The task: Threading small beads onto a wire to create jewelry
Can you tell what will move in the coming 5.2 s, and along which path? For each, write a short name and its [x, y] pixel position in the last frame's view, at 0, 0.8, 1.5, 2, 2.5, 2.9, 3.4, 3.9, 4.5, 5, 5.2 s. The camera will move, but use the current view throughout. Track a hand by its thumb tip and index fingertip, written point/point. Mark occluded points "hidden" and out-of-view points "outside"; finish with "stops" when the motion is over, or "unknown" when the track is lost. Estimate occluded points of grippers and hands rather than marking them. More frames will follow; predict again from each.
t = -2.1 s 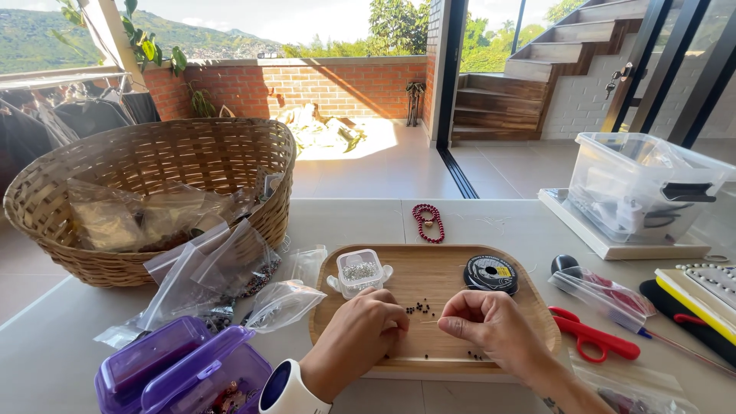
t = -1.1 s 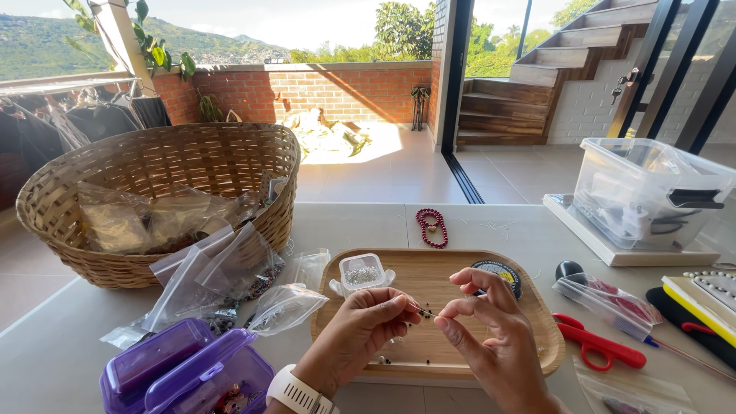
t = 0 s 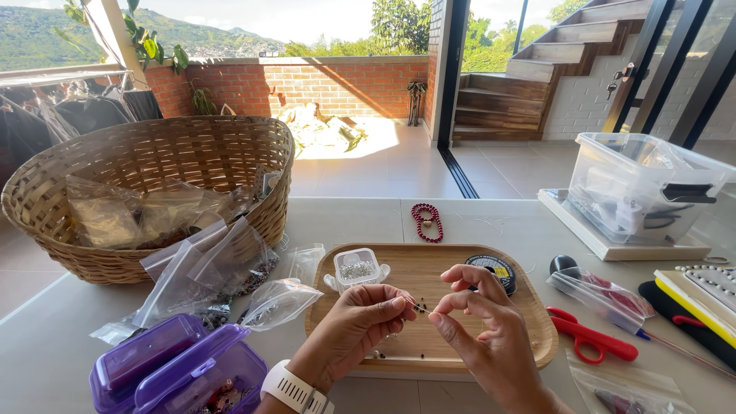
thin beading wire with strung beads: [427, 312] [426, 312] [469, 296] [481, 302] [488, 307] [492, 305] [493, 305] [481, 301] [459, 290] stops
left hand: [406, 300]/[413, 305] [407, 301]/[414, 305] [407, 291]/[403, 301] [467, 277]/[465, 277] [461, 285]/[459, 294] [456, 311]/[456, 304] [449, 324]/[448, 330] [449, 314]/[449, 317] [438, 279]/[454, 280] stops
right hand: [432, 317]/[435, 320] [431, 317]/[435, 321] [478, 280]/[476, 276] [469, 293]/[464, 280] [462, 296]/[456, 286] [474, 282]/[471, 276] [476, 278]/[472, 278] [474, 284]/[473, 286] [466, 295]/[465, 292] stops

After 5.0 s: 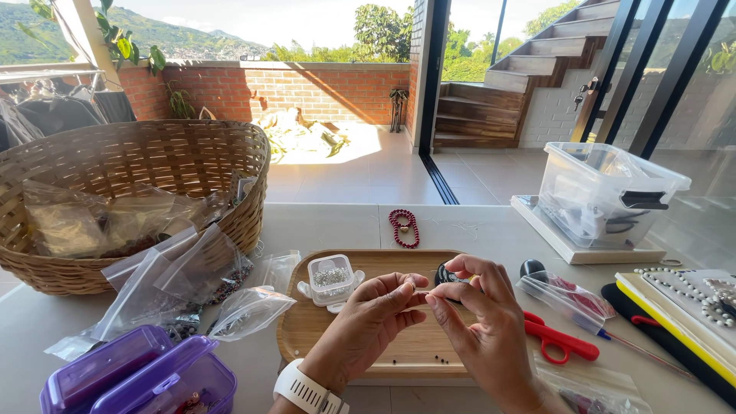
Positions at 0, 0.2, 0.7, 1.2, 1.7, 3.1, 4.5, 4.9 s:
thin beading wire with strung beads: [428, 294] [427, 294] [425, 294] [442, 306] [433, 299] [424, 296] stops
left hand: [410, 284]/[426, 283] [410, 283]/[425, 284] [411, 284]/[425, 285] [415, 278]/[413, 281] [420, 286]/[421, 291] [407, 290]/[405, 301] [410, 292]/[410, 302] [410, 289]/[414, 302]
right hand: [432, 298]/[433, 297] [434, 298]/[432, 297] [431, 299]/[429, 298] [447, 285]/[439, 278] [429, 300]/[423, 292] [434, 304]/[429, 300] stops

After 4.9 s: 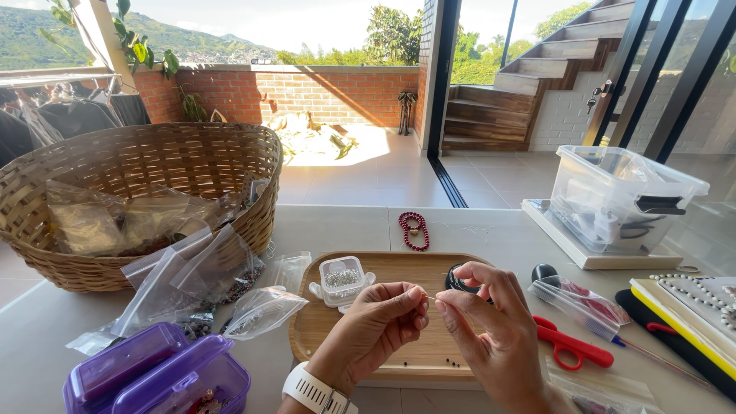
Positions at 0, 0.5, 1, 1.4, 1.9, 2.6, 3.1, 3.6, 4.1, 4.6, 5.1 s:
thin beading wire with strung beads: [435, 299] [435, 302] [441, 300] [442, 304] [442, 305] [451, 301] [450, 304] [464, 313] [466, 312] [463, 311] [443, 299]
left hand: [421, 290]/[424, 303] [424, 288]/[425, 307] [430, 298]/[427, 313] [430, 299]/[427, 315] [431, 300]/[426, 318] [424, 281]/[417, 295] [438, 288]/[434, 293] [447, 294]/[439, 301] [446, 357]/[446, 364] [450, 349]/[446, 357] [423, 291]/[421, 306]
right hand: [445, 304]/[439, 302] [441, 308]/[437, 307] [448, 300]/[447, 309] [447, 305]/[446, 314] [448, 304]/[446, 313] [453, 288]/[443, 283] [446, 306]/[440, 295] [451, 296]/[449, 295] [454, 289]/[454, 287] [453, 291]/[453, 288] [450, 300]/[449, 300]

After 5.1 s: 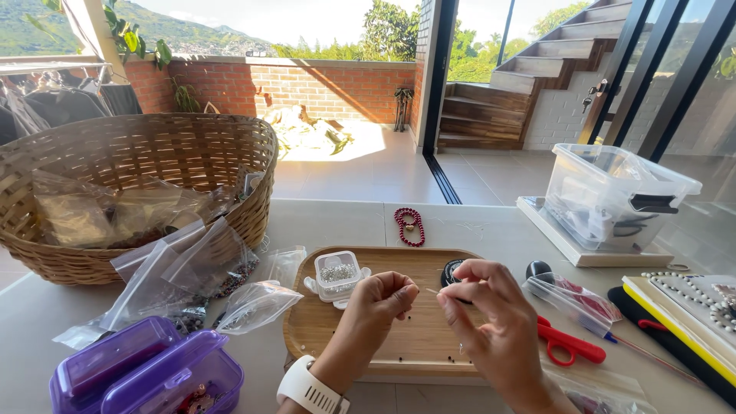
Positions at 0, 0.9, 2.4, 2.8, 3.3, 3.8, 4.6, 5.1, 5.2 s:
thin beading wire with strung beads: [438, 294] [434, 298] [434, 298] [447, 297] [451, 297] [461, 303] [430, 306] stops
left hand: [417, 287]/[415, 301] [422, 286]/[420, 302] [424, 284]/[419, 293] [391, 273]/[390, 274] [328, 263]/[340, 272] [338, 254]/[349, 267] [411, 300]/[412, 295] [405, 294]/[413, 291] [406, 292]/[414, 294]
right hand: [444, 296]/[444, 296] [441, 302]/[439, 302] [428, 304]/[427, 297] [447, 293]/[442, 292] [447, 292]/[443, 291] [448, 287]/[445, 292] [435, 306]/[436, 310] stops

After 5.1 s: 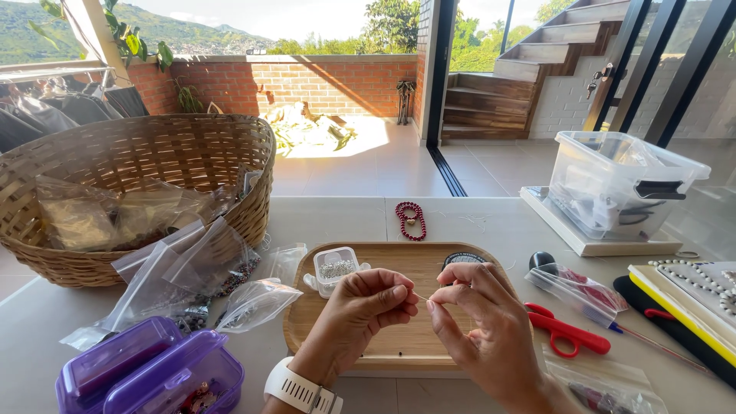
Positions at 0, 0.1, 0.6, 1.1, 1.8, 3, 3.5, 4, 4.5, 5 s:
thin beading wire with strung beads: [427, 299] [427, 299] [425, 299] [425, 302] [440, 298] [473, 299] [464, 301] [457, 299] [453, 298] [427, 295]
left hand: [403, 289]/[410, 286] [403, 287]/[411, 289] [407, 287]/[412, 295] [411, 292]/[415, 301] [396, 276]/[388, 277] [450, 347]/[447, 360] [443, 338]/[437, 341] [443, 347]/[440, 358] [427, 329]/[435, 334] [416, 281]/[417, 292]
right hand: [434, 301]/[435, 305] [434, 300]/[436, 304] [432, 300]/[434, 306] [429, 301]/[431, 306] [432, 292]/[426, 287] [465, 264]/[463, 265] [455, 275]/[454, 281] [453, 277]/[452, 282] [450, 281]/[449, 288] [431, 295]/[434, 300]

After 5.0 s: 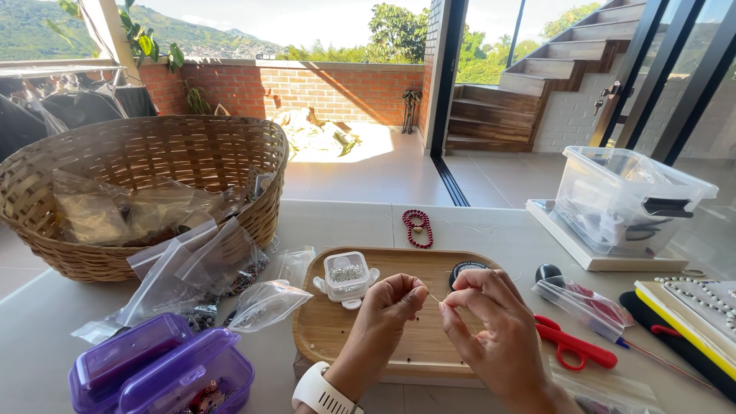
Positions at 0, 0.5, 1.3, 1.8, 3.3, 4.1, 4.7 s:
thin beading wire with strung beads: [439, 301] [438, 301] [460, 302] [447, 312] [458, 307] [462, 319] [462, 320]
left hand: [427, 288]/[427, 299] [429, 288]/[428, 299] [410, 272]/[406, 274] [437, 292]/[432, 289] [342, 265]/[352, 265] [368, 347]/[383, 357] [374, 341]/[386, 345]
right hand: [444, 302]/[447, 307] [443, 303]/[446, 305] [462, 285]/[455, 280] [440, 300]/[434, 299] [449, 290]/[447, 293] [445, 295]/[443, 297] [444, 296]/[442, 300]

